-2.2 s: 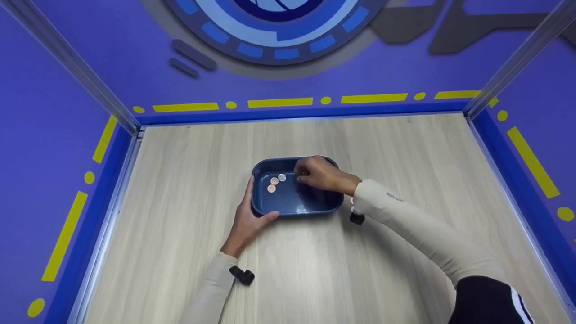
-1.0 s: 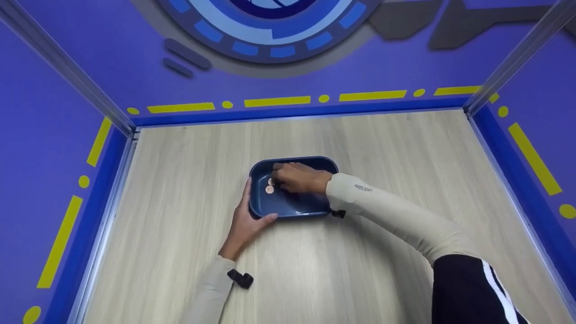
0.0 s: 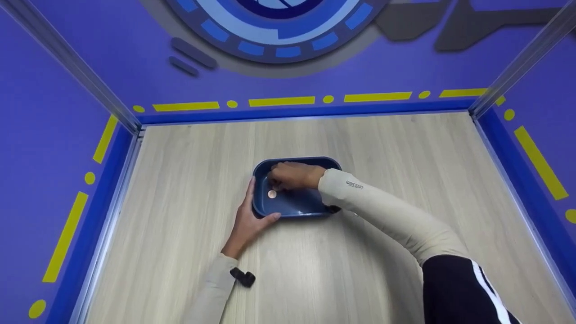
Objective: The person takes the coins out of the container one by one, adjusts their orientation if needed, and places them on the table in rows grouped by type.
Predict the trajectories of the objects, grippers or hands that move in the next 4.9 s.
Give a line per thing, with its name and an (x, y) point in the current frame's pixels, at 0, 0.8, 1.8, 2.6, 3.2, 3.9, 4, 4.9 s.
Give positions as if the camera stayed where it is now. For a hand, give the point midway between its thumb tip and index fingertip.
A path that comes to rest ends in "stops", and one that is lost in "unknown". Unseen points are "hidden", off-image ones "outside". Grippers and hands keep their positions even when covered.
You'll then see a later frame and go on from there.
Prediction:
copper coin: hidden hidden (321, 184) (337, 189) (349, 193) (368, 202) (371, 203) (384, 200)
right hand: (278, 191) (294, 184) (324, 187) (342, 190) (354, 194) (374, 204) (377, 204) (388, 202)

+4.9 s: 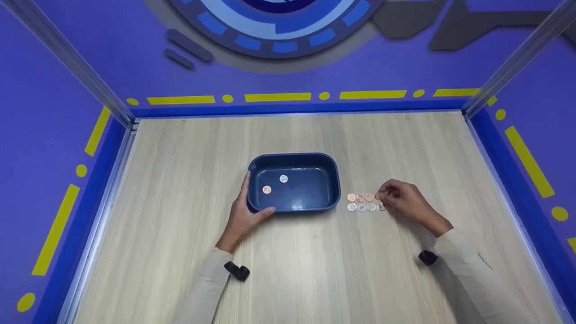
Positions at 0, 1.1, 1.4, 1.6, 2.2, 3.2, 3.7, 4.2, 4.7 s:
right hand: (382, 198) (375, 194) (363, 192) (353, 188) (330, 180) (300, 179) (294, 183) (287, 183) (286, 186)

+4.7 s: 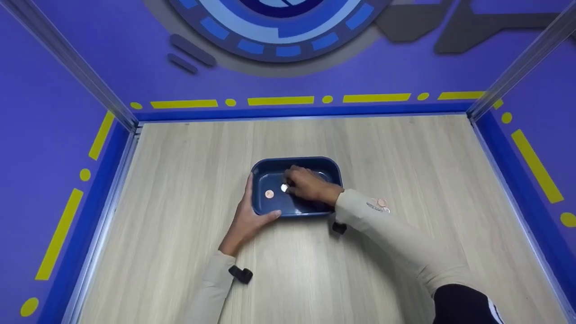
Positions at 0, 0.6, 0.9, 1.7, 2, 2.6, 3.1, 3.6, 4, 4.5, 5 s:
silver coin: (284, 187) (291, 181) (297, 181) (322, 182) (328, 183) (336, 187) (341, 190) (345, 189) (355, 189) (368, 190) (378, 196)
right hand: (289, 190) (294, 188) (301, 186) (325, 185) (331, 186) (339, 190) (344, 192) (350, 193) (358, 193) (372, 193) (381, 198)

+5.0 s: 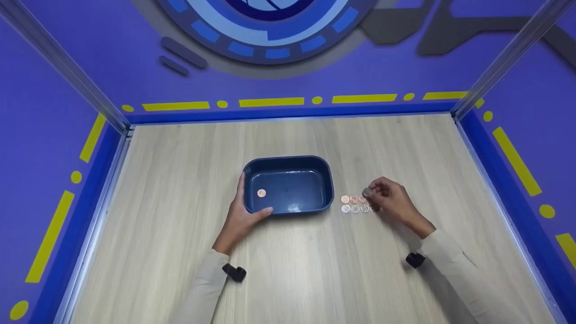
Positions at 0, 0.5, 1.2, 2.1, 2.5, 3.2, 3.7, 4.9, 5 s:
silver coin: (367, 193) (375, 199) (383, 206) (383, 207) hidden hidden hidden hidden hidden
right hand: (371, 195) (379, 200) (387, 209) (388, 208) (378, 204) (354, 201) (331, 202) (296, 199) (295, 198)

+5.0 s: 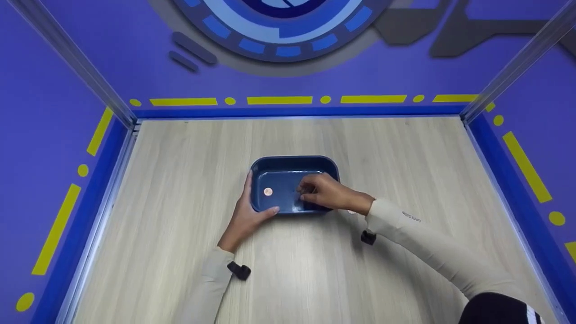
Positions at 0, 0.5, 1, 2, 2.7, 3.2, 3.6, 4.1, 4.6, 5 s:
copper coin: (268, 192) (268, 192) (268, 192) (268, 192) (266, 192) (265, 192) (267, 189) (275, 187) (286, 188) (293, 189)
right hand: (302, 198) (296, 197) (291, 199) (277, 200) (271, 195) (270, 195) (271, 197) (278, 193) (290, 193) (297, 192)

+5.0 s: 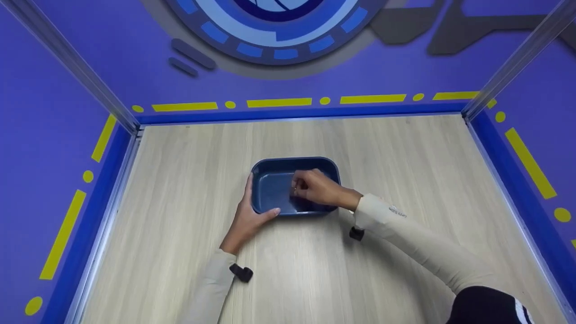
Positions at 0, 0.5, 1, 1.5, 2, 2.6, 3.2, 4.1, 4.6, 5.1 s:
copper coin: (293, 190) (305, 186) (317, 185) (327, 184) (336, 185) (348, 185) (361, 189) (374, 195) (383, 197) (388, 199)
right hand: (298, 193) (308, 189) (321, 188) (329, 187) (339, 188) (352, 187) (364, 192) (377, 197) (386, 201) (391, 203)

